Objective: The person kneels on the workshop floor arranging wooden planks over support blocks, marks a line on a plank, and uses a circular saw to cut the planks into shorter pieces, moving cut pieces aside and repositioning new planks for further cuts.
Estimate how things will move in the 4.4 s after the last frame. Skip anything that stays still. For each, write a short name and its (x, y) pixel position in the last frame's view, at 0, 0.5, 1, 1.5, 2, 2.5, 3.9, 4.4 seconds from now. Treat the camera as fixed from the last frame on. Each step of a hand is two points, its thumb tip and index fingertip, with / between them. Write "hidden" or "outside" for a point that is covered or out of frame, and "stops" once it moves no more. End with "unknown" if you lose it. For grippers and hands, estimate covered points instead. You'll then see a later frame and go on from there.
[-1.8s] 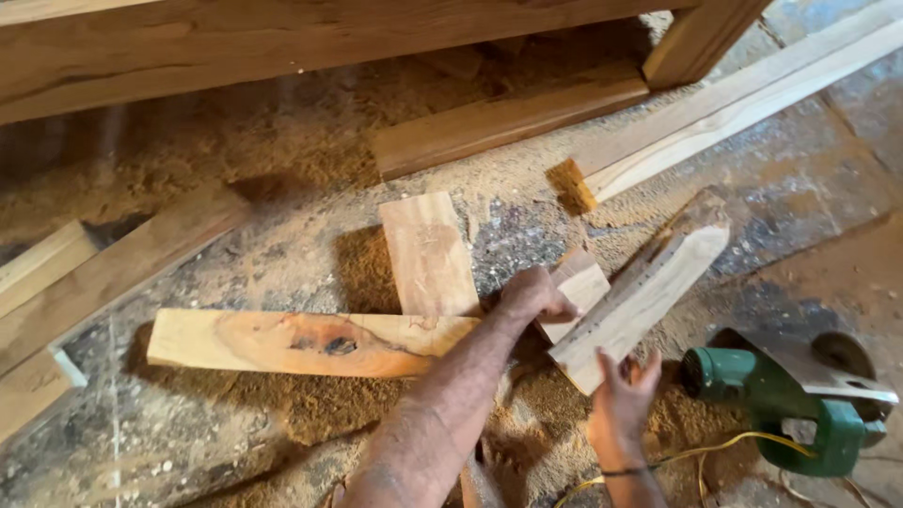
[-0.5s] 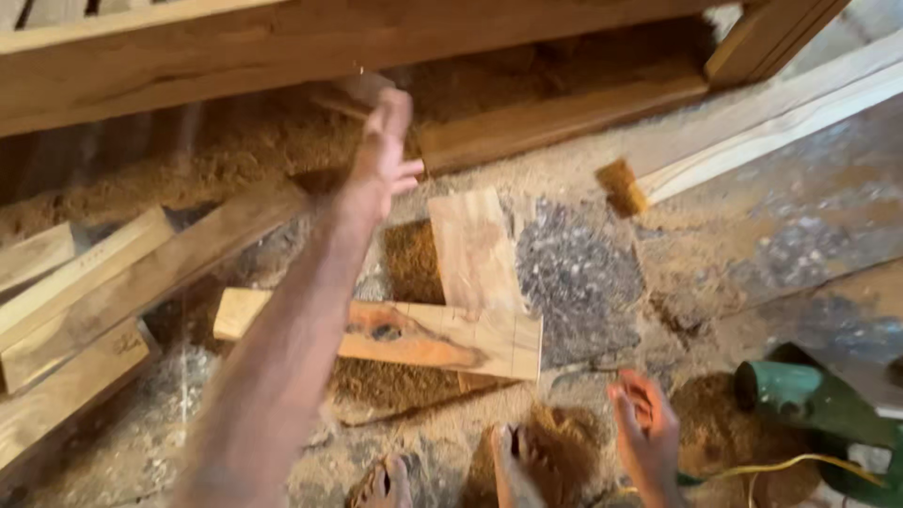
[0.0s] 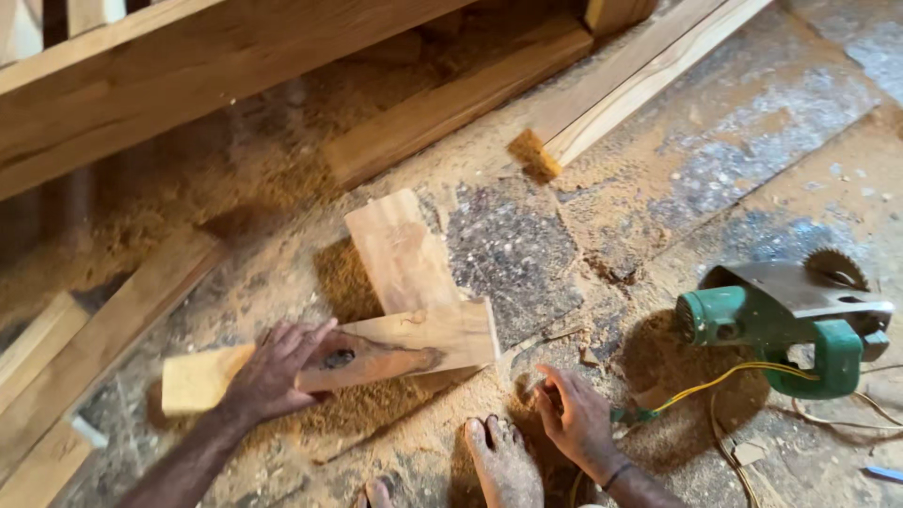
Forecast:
wooden plank with dark knot: (330, 357) (473, 105) (467, 115) stops
left hand: (335, 402)/(333, 312) (461, 148)/(465, 84) (424, 311)/(386, 280) (426, 321)/(391, 300) (427, 320)/(391, 295) (425, 320)/(398, 304) (423, 317)/(400, 300) (333, 304)/(292, 283)
right hand: (542, 392)/(543, 367) (554, 396)/(552, 381) (554, 385)/(556, 378) (553, 380)/(554, 373) (549, 378)/(551, 373) (545, 380)/(547, 373) (544, 377)/(547, 373) (529, 350)/(531, 345)

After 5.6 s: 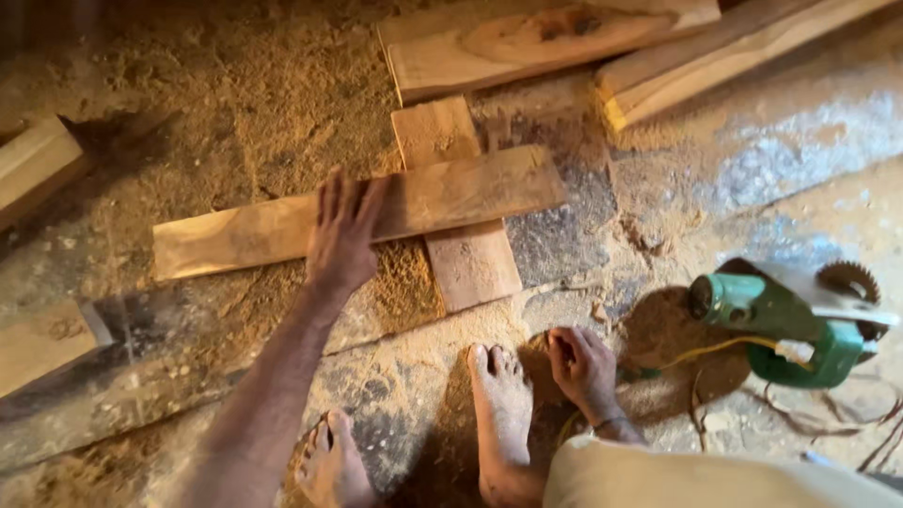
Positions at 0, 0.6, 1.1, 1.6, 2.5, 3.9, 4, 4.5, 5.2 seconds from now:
wooden plank with wavy grain: (361, 213) (374, 228) (378, 218) (346, 230) (364, 221) (410, 238) (410, 237) (400, 238) (368, 221)
left hand: (367, 236)/(383, 174) (332, 205)/(323, 178) (376, 252)/(360, 198) (437, 265)/(415, 250) (396, 230)/(350, 204) (407, 302)/(397, 244) (416, 300)/(403, 245) (376, 259)/(335, 255) (360, 232)/(320, 210)

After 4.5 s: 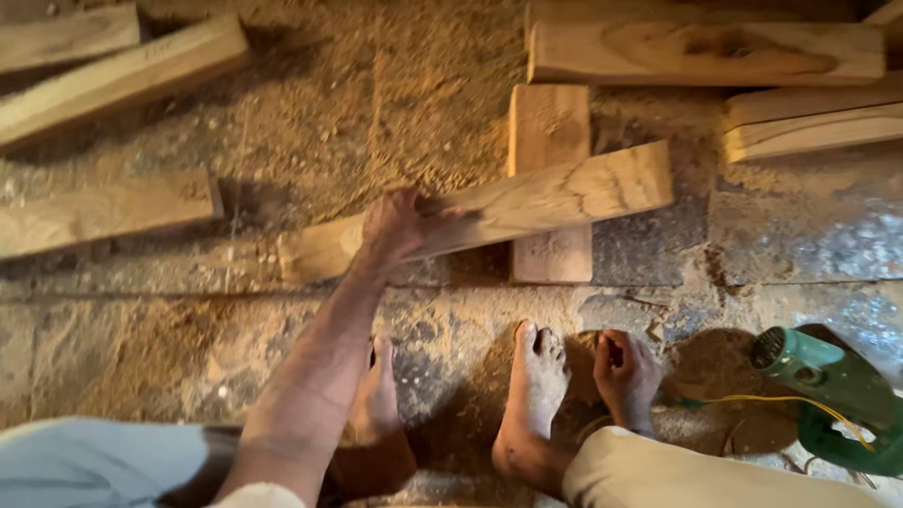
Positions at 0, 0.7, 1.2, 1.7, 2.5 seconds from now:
wooden plank with wavy grain: (477, 213) (464, 187) (455, 183) (437, 173) (437, 156)
green circular saw: (838, 392) (838, 392) (838, 392) (874, 404) (854, 272)
left hand: (467, 215)/(428, 203) (457, 189)/(428, 159) (533, 216)/(502, 146) (527, 189)/(487, 139) (568, 158)/(561, 131)
right hand: (603, 337)/(607, 336) (607, 339)/(611, 335) (720, 397)/(728, 392) (854, 449)/(853, 447) outside

